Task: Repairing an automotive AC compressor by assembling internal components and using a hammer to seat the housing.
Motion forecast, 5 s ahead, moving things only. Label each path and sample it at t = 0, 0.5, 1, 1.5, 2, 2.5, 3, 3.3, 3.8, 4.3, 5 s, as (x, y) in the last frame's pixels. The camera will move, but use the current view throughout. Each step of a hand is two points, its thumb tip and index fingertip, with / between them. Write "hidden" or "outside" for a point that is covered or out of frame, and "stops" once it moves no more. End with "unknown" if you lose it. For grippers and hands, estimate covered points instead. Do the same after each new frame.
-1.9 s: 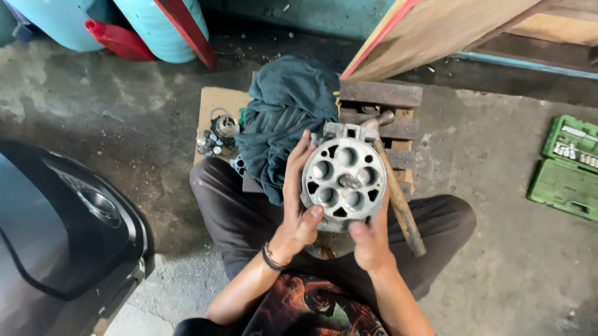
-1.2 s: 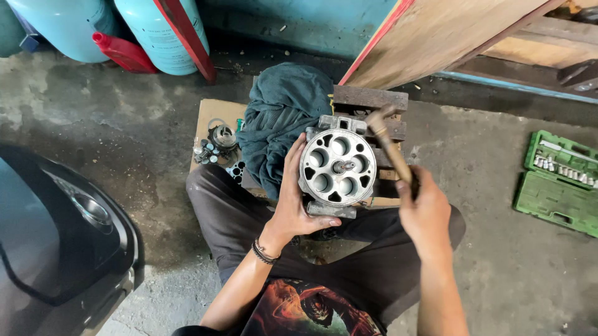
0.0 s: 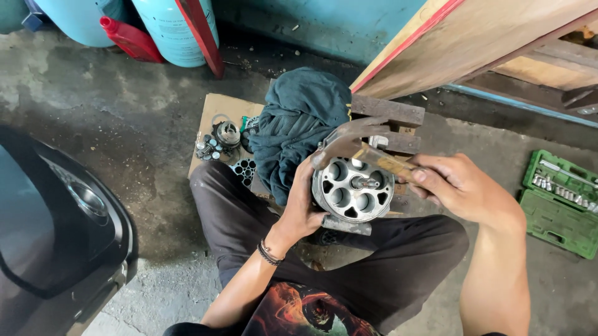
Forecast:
silver AC compressor body: (351, 189) (351, 190) (349, 187) (344, 185) (346, 183) (345, 185) (345, 179) (345, 177) (345, 177) (341, 167) (350, 159)
wooden-handled claw hammer: (383, 161) (380, 163) (386, 161) (395, 158) (391, 159) (391, 162) (413, 159) (430, 163) (419, 162) (418, 152) (401, 158)
left hand: (342, 218)/(323, 156) (335, 217)/(322, 158) (338, 218)/(323, 155) (337, 213)/(314, 157) (336, 210)/(316, 156) (329, 213)/(315, 158) (335, 211)/(315, 153) (327, 230)/(301, 150) (353, 223)/(321, 149) (342, 208)/(313, 150) (354, 217)/(305, 140)
right hand: (417, 175)/(422, 194) (415, 177)/(413, 190) (416, 176)/(403, 181) (422, 174)/(408, 181) (419, 175)/(403, 179) (418, 177)/(417, 186) (433, 178)/(418, 177) (446, 183)/(435, 181) (434, 180)/(426, 180) (417, 179)/(430, 170) (402, 189)/(415, 174)

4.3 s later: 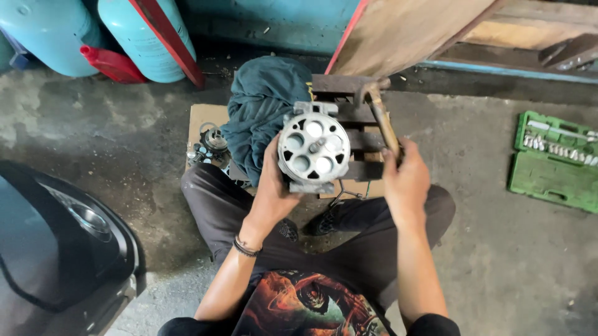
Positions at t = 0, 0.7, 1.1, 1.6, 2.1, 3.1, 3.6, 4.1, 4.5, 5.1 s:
silver AC compressor body: (313, 149) (315, 138) (322, 142) (317, 143) (334, 146) (332, 151) (330, 152) (322, 137) (331, 140) (331, 144)
wooden-handled claw hammer: (386, 129) (412, 167) (419, 206) stops
left hand: (318, 187)/(283, 135) (323, 189)/(271, 125) (300, 144)/(280, 128) (316, 129)/(289, 129) (319, 145)/(303, 123) (346, 173)/(278, 128) (339, 164)/(276, 126) (323, 144)/(271, 126) (329, 160)/(285, 128) (329, 199)/(295, 113)
right hand: (387, 153)/(400, 144) (376, 166)/(387, 150) (379, 159)/(388, 140) (348, 139)/(350, 131) (363, 144)/(350, 129) (371, 142)/(343, 139) (368, 140)/(343, 140) (354, 126)/(345, 118) (356, 128)/(360, 135) (369, 138)/(364, 123)

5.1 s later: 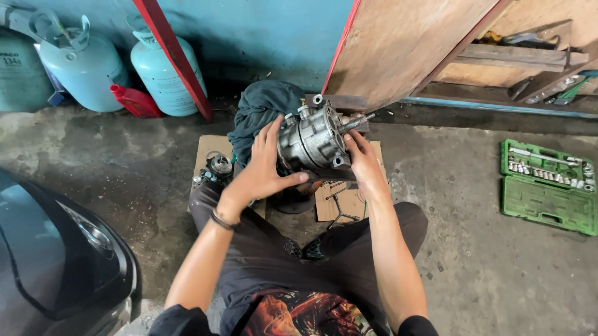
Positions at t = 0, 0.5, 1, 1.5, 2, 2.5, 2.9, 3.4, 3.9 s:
silver AC compressor body: (313, 139) (312, 142) (304, 140) (308, 142) (310, 146) (302, 142) (305, 143) (312, 147) (336, 148)
left hand: (312, 180)/(283, 113) (297, 142)/(270, 111) (291, 152)/(264, 146) (271, 124)/(276, 134) (292, 149)/(277, 132) (300, 160)/(270, 123) (312, 168)/(268, 127) (322, 170)/(275, 128) (328, 187)/(286, 131)
right hand: (345, 136)/(342, 127) (336, 130)/(338, 119) (303, 148)/(327, 125) (300, 141)/(334, 124) (322, 170)/(337, 115) (314, 178)/(330, 120) (322, 175)/(332, 115) (331, 175)/(338, 139) (370, 175)/(352, 144)

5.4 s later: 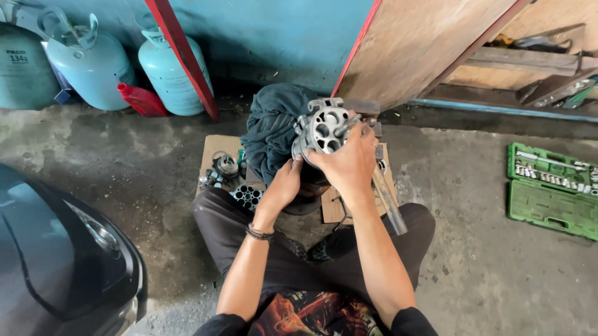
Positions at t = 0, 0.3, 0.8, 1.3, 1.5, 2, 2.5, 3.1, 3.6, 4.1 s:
silver AC compressor body: (326, 133) (328, 133) (332, 131) (333, 130) (334, 131) (335, 125) (334, 128) (337, 132) (338, 133) (343, 131)
wooden-handled claw hammer: (378, 177) (378, 177) (378, 177) (378, 177) (378, 177) (378, 177) (394, 163) (405, 154) (418, 173) (403, 118)
left hand: (304, 149)/(298, 159) (303, 164)/(304, 180) (303, 162)/(299, 150) (304, 139)/(296, 164) (304, 142)/(299, 166) (304, 136)/(299, 158) (301, 129)/(302, 128) (340, 160)/(332, 122) (332, 166)/(320, 143) (343, 137)/(327, 97)
right hand: (308, 155)/(351, 115) (304, 157)/(352, 114) (306, 152)/(355, 113) (308, 149)/(353, 116) (308, 152)/(354, 112) (308, 144)/(357, 104) (356, 135)/(361, 116) (387, 173)/(391, 171) (402, 185)/(391, 184) (351, 133)/(362, 139)

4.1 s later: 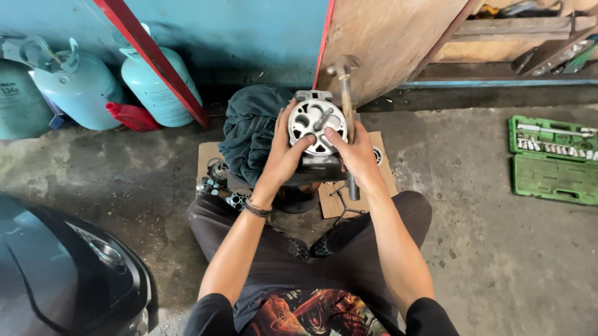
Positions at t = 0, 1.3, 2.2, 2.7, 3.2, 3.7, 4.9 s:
silver AC compressor body: (317, 130) (323, 114) (315, 120) stops
wooden-handled claw hammer: (349, 117) (357, 93) (387, 146) (384, 155) (386, 157) (381, 151) (400, 148)
dark teal cloth: (251, 128) (251, 128) (263, 121) (255, 126) (237, 134) (254, 137) (234, 126)
left hand: (316, 136)/(297, 97) (314, 117)/(306, 82) (260, 133)/(260, 126) (224, 115)/(234, 125) (186, 125)/(206, 129) (241, 126)/(246, 136) (280, 148)/(271, 134)
right hand: (326, 131)/(338, 135) (325, 110)/(344, 104) (387, 166)/(397, 160) (387, 179)/(396, 170) (387, 180)/(394, 165) (388, 176)/(392, 162) (404, 165)/(400, 160)

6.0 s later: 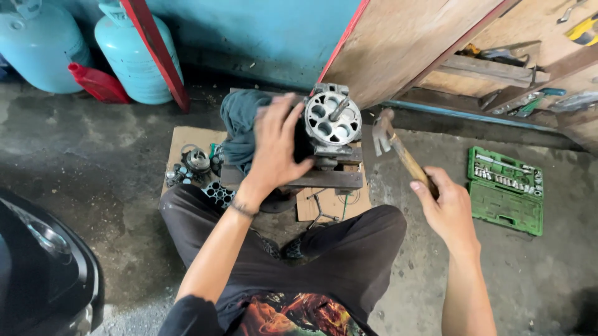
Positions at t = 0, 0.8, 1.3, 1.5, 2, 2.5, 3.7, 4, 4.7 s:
wooden-handled claw hammer: (410, 164) (378, 129) (414, 130) (393, 142) (401, 174) (411, 181) (362, 155) stops
dark teal cloth: (243, 124) (237, 110) (324, 144) (352, 182) (305, 156) (312, 163) (314, 171) stops
left hand: (315, 161)/(303, 104) (238, 54)/(253, 75) (322, 102)/(324, 103) (361, 159)/(364, 150) (277, 86)/(271, 90) (313, 109)/(307, 103) (331, 162)/(316, 114) stops
right hand: (414, 185)/(420, 176) (350, 147)/(364, 142) (390, 143)/(379, 149) (363, 165)/(368, 166) (374, 182)/(383, 189) (396, 189)/(394, 201) (374, 176)/(381, 176) stops

